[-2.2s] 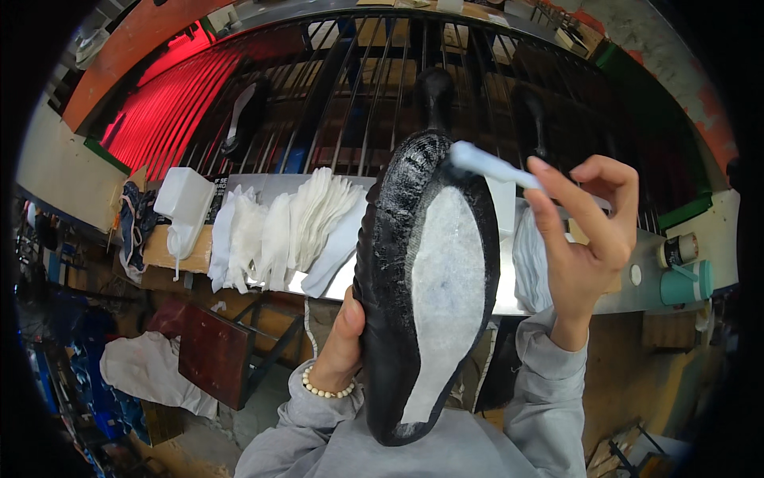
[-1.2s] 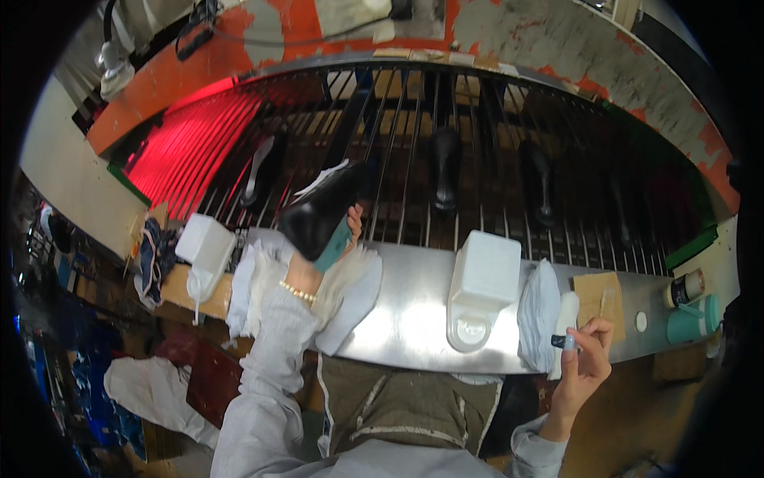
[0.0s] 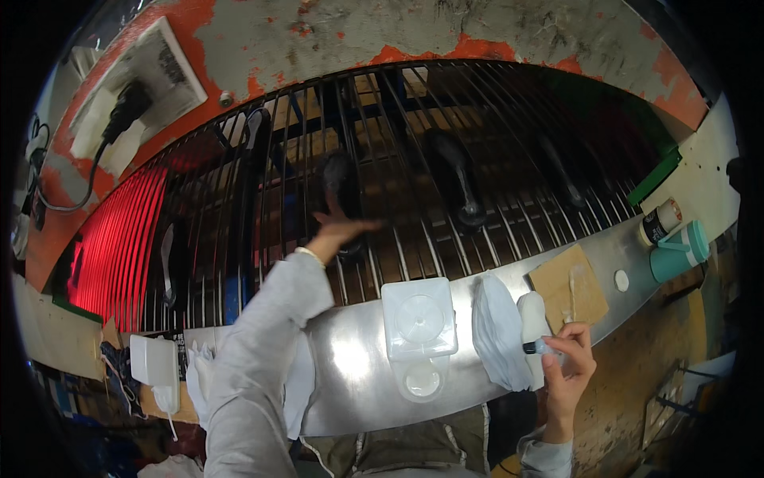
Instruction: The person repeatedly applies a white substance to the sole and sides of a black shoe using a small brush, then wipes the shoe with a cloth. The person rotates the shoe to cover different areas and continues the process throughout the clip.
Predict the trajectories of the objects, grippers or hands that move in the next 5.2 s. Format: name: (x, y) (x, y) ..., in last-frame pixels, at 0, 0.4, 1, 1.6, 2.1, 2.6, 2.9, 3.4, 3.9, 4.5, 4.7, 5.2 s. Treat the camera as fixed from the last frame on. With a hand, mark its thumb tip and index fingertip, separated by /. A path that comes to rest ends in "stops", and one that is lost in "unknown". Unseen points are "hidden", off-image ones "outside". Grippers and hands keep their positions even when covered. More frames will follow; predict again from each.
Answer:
black shoe on a teal last: (340, 197) (295, 244) (232, 472) outside outside (292, 477) (308, 469) outside (270, 477) (325, 476) (333, 473) (336, 472)
pale blue toothbrush-style brush: (546, 348) (557, 366) (458, 379) (470, 376) (402, 403) (404, 455) (462, 430) (456, 374) (469, 376) outside outside outside
left hand: (366, 220)/(321, 185) (276, 272)/(281, 227) (162, 445)/(221, 388) outside/(229, 425) unknown
right hand: (535, 361)/(543, 344) (545, 375)/(553, 358) (466, 382)/(465, 373) (480, 379)/(484, 374) (428, 422)/(426, 416) (423, 451)/(421, 443) (467, 435)/(468, 421) (469, 376)/(472, 366) (479, 380)/(479, 373) outside/(409, 466) outside/(407, 466) outside/(409, 469)

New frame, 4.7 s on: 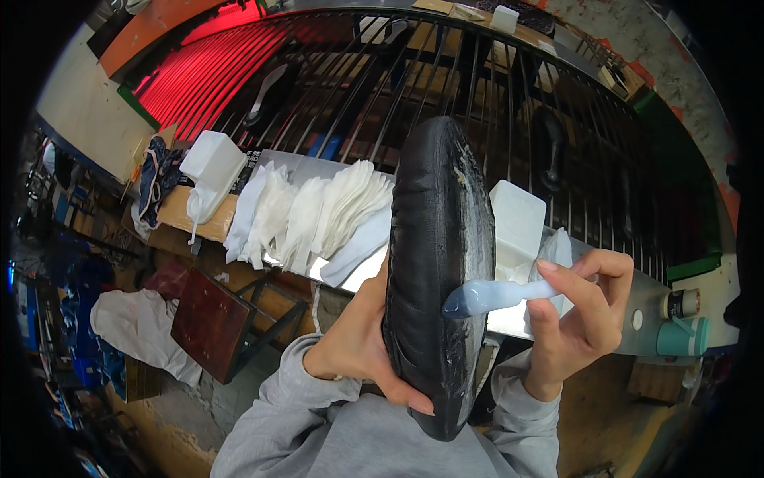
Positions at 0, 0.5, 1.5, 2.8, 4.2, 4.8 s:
black shoe on a teal last: (439, 275) (435, 281) (456, 293) (402, 281) (378, 289) (385, 295)
pale blue toothbrush-style brush: (516, 292) (517, 293) (539, 321) (503, 395) (515, 366) (502, 350)
left hand: (417, 408)/(436, 259) (416, 417)/(438, 270) (427, 433)/(454, 272) (392, 400)/(411, 248) (338, 286)/(363, 214) (347, 281)/(378, 232)
right hand: (496, 309)/(542, 262) (498, 306)/(548, 259) (513, 323)/(556, 274) (491, 374)/(513, 334) (498, 371)/(517, 324) (486, 352)/(504, 305)

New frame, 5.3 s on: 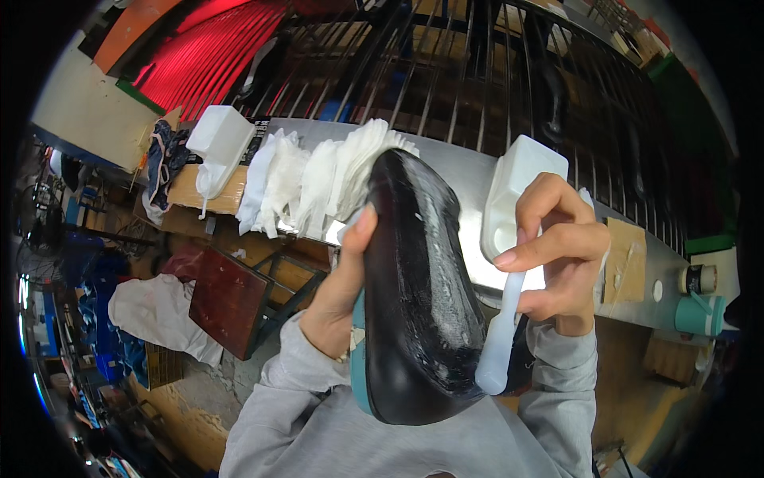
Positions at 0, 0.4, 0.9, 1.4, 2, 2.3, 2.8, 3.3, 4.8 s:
black shoe on a teal last: (418, 293) (401, 308) (392, 312) (293, 255) (298, 212) (408, 183) (454, 214) (473, 230) (379, 203)
pale blue toothbrush-style brush: (507, 313) (471, 291) (466, 295) (546, 243) (539, 253) (545, 271) (591, 176) (611, 224) (548, 288)
left hand: (350, 205)/(429, 211) (392, 224)/(458, 237) (400, 227)/(473, 256) (233, 270)/(344, 166) (339, 178)/(256, 105) (431, 217)/(384, 202) (462, 260)/(450, 335) (466, 274)/(466, 370) (436, 223)/(382, 241)
right hand: (489, 311)/(500, 261) (455, 292)/(455, 244) (460, 287)/(455, 240) (552, 252)/(564, 243) (548, 260)/(556, 255) (533, 276)/(567, 244) (560, 200)/(615, 155) (581, 232)/(634, 169) (523, 293)/(568, 239)

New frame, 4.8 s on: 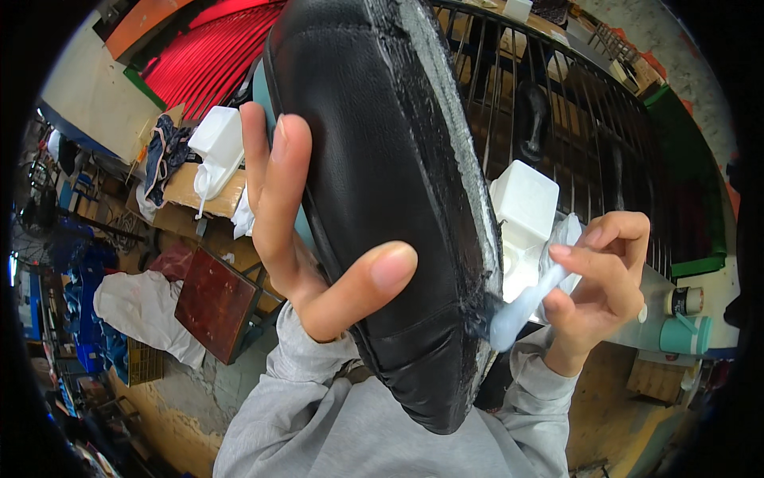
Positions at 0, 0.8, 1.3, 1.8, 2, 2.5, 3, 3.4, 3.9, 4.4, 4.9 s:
black shoe on a teal last: (388, 203) (392, 226) (369, 232) (412, 221) (417, 231) (430, 244) (420, 269) (434, 306) (418, 307) (397, 295) (348, 221)
pale blue toothbrush-style brush: (535, 294) (508, 368) (525, 267) (518, 303) (518, 249) (540, 324) (490, 294) (480, 238) (478, 274) (481, 280) (595, 229)
left hand: (435, 227)/(393, 234) (406, 168)/(335, 129) (378, 160)/(312, 105) (422, 194)/(374, 126) (435, 208)/(390, 138) (432, 209)/(402, 133) (437, 287)/(453, 222) (425, 300)/(447, 264) (424, 305)/(458, 274) (391, 298)/(418, 232) (304, 184)/(410, 185)
right hand: (511, 298)/(555, 249) (500, 359)/(526, 323) (536, 275)/(543, 274) (498, 315)/(528, 272) (504, 277)/(536, 235) (508, 335)/(543, 281) (473, 304)/(500, 236) (465, 272)/(483, 210) (474, 294)/(484, 240) (502, 277)/(508, 256) (576, 229)/(579, 231)

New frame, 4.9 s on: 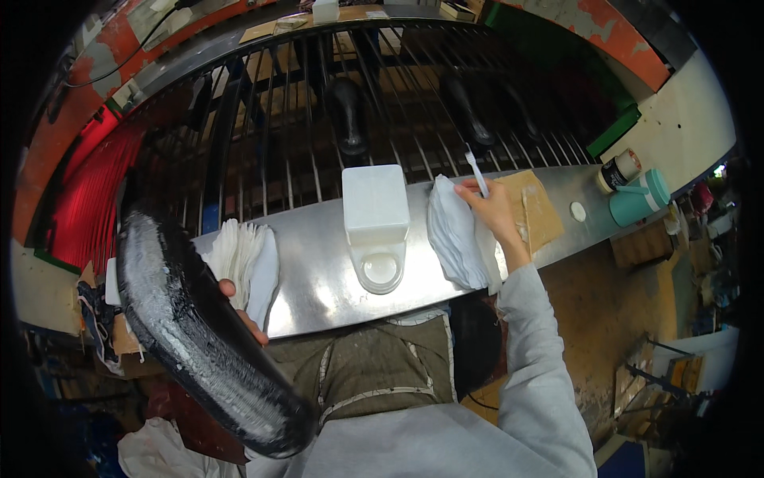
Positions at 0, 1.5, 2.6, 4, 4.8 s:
black shoe on a teal last: (205, 335) (217, 327) (223, 315) (434, 214) (318, 242)
pale blue toothbrush-style brush: (479, 177) hidden (549, 298) (524, 347) (431, 144)
white sole-shaped fabric piece: hidden hidden (514, 312) (477, 400) (283, 300)
left hand: (164, 325)/(234, 278) (253, 375)/(286, 342) (229, 337)/(254, 235) (348, 179)/(453, 176) (225, 277)/(324, 201)
right hand: (459, 189)/(464, 187) (495, 210)/(493, 190) (533, 334)/(535, 323) (482, 391)/(490, 385) (295, 261)/(345, 227)

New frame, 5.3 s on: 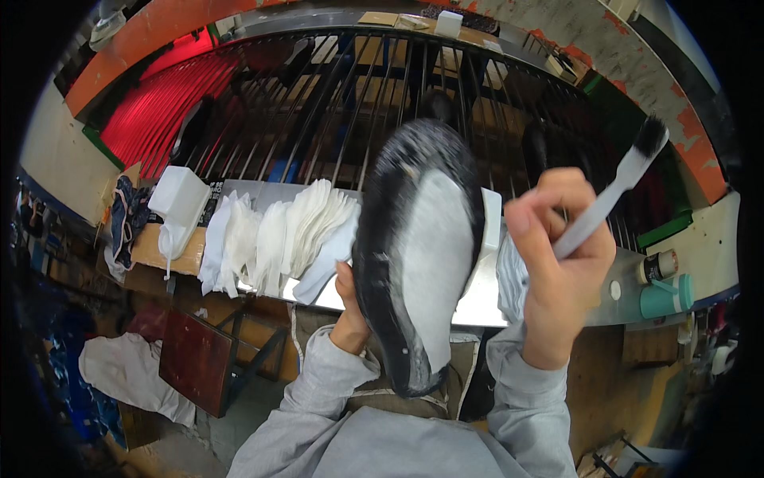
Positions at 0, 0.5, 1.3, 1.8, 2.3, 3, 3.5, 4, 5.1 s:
black shoe on a teal last: (418, 253) (346, 226) (372, 255) (336, 285) (308, 282) (400, 286) (390, 290) (310, 242) (320, 118)
pale blue toothbrush-style brush: (603, 201) (495, 276) (512, 230) (485, 282) (480, 290) (459, 265) (491, 220) (548, 275) (546, 272)
white sole-shaped fabric piece: (432, 265) (359, 217) (383, 258) (328, 255) (293, 264) (416, 298) (401, 286) (287, 209) (317, 111)
left hand: (316, 239)/(399, 208) (266, 245)/(307, 195) (281, 246)/(349, 208) (293, 234)/(370, 246) (270, 254)/(345, 235) (309, 289)/(366, 248) (303, 274)/(366, 239) (311, 214)/(350, 201) (437, 142)/(408, 108)
right hand: (482, 234)/(515, 225) (424, 321)/(436, 304) (402, 318)/(449, 271) (493, 292)/(496, 279) (492, 295)/(495, 285) (472, 267)/(478, 233) (487, 242)/(499, 216) (530, 292)/(531, 275) (541, 282)/(545, 272)

